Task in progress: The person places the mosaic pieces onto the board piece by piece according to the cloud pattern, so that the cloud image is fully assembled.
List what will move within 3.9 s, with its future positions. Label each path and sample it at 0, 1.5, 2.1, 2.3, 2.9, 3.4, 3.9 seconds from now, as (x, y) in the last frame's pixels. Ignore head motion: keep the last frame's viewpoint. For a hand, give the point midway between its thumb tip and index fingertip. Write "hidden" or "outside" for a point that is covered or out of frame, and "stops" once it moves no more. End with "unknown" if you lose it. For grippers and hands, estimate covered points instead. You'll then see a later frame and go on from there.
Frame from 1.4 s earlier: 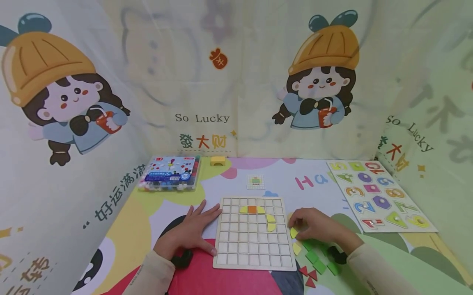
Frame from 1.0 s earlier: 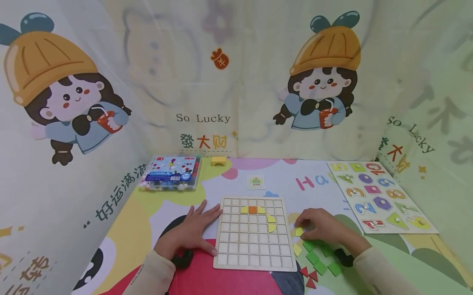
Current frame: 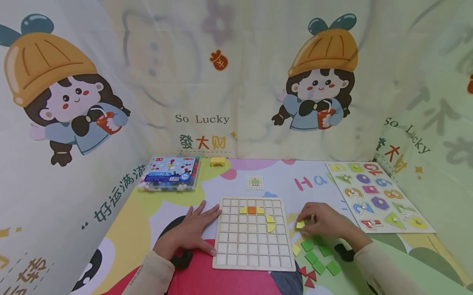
yellow square tile: (301, 225) (234, 218) stops
right hand: (300, 230) (233, 223) (232, 223) (232, 224) (234, 221) (273, 214) (300, 240)

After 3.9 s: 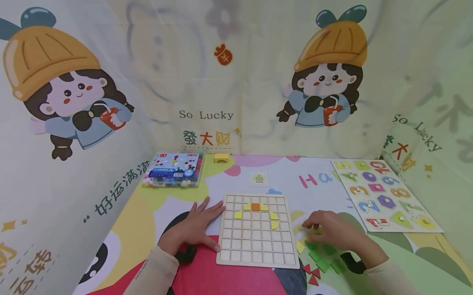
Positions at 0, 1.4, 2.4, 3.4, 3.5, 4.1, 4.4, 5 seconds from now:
yellow quarter-circle tile: (300, 247) (301, 244) (272, 223) (238, 223) stops
right hand: (304, 238) (301, 250) (270, 227) (238, 228) stops

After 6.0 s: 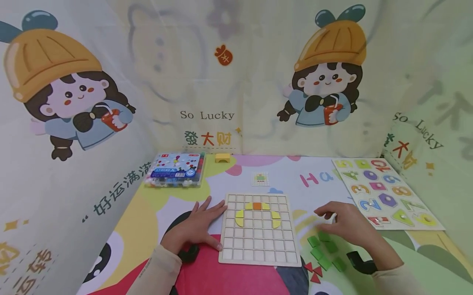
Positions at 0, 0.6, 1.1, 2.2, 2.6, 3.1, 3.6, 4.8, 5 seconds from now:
green square tile: (324, 236) (324, 236) (323, 236) (322, 235) (317, 227) (291, 211) (259, 206) (248, 213) (248, 213)
right hand: (317, 224) (321, 241) (323, 241) (324, 241) (317, 232) (291, 215) (260, 210) (247, 218) (247, 218)

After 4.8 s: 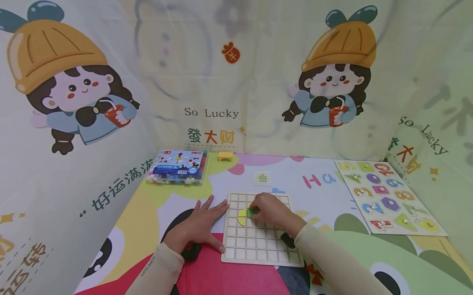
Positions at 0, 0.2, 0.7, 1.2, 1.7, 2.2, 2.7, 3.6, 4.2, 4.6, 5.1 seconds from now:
green square tile: hidden hidden hidden hidden (337, 251) (337, 251) (338, 250) (336, 250) (322, 227) (288, 211) (265, 209)
right hand: (250, 218) (249, 217) (249, 218) (257, 214) (312, 213) (341, 240) (336, 256) (334, 257) (320, 231) (287, 214) (262, 213)

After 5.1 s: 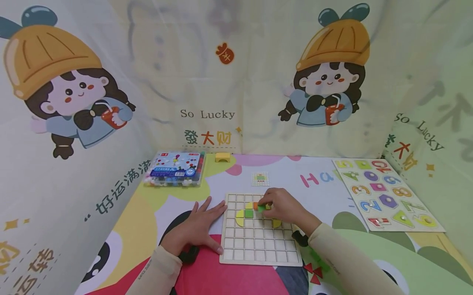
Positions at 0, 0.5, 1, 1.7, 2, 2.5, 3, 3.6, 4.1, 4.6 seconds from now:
right hand: (259, 212) (254, 216) (256, 216) (256, 218) (260, 215) (312, 223) (341, 259) (338, 269) stops

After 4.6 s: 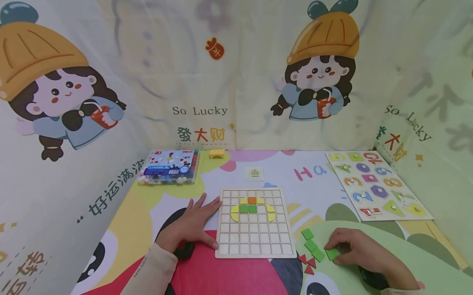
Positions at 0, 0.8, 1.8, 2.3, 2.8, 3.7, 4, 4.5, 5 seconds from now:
green square tile: (333, 253) (327, 236) (267, 205) (261, 208) stops
right hand: (332, 259) (326, 241) (266, 208) (259, 210) (260, 211) (316, 251) (319, 258) stops

